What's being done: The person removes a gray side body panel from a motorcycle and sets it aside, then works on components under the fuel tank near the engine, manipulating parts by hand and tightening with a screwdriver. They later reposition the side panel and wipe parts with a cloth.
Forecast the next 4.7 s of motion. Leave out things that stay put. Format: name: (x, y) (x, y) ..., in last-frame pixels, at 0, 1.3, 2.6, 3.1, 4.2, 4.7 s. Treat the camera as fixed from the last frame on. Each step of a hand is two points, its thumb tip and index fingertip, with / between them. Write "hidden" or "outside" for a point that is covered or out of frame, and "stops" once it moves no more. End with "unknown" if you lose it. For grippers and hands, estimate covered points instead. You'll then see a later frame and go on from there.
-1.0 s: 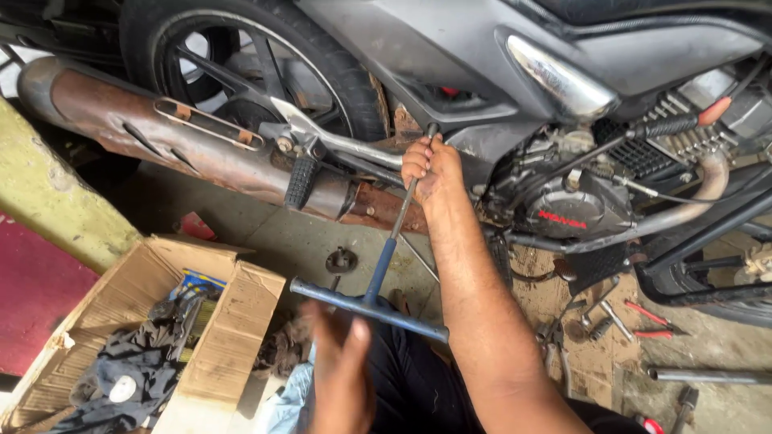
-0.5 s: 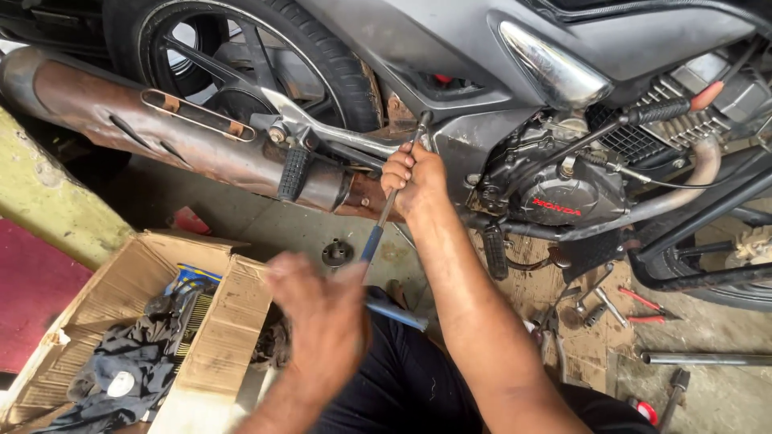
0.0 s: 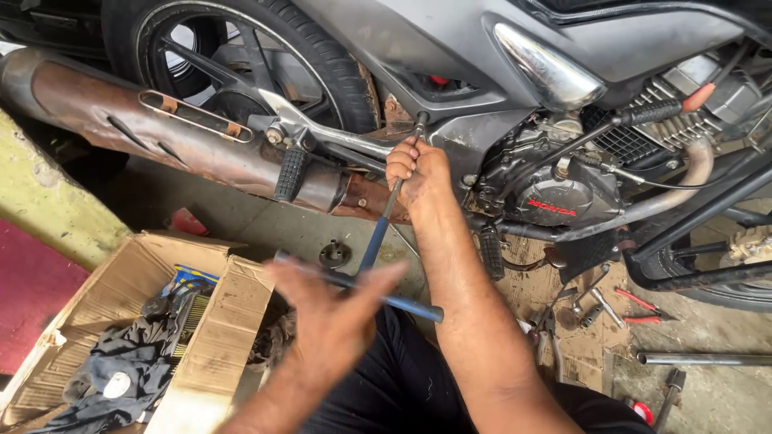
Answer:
blue T-handle socket wrench: (381, 227) (384, 230) (412, 241) (401, 237) (293, 299) (287, 274)
left hand: (378, 298)/(367, 271) (388, 309)/(343, 271) (420, 292)/(417, 253) (382, 302)/(374, 242) (299, 331)/(286, 317) (303, 311)/(271, 318)
right hand: (412, 137)/(413, 142) (422, 134)/(415, 138) (421, 134)/(413, 138) (423, 134)/(415, 136) (466, 309)/(451, 310) (470, 315)/(459, 314)

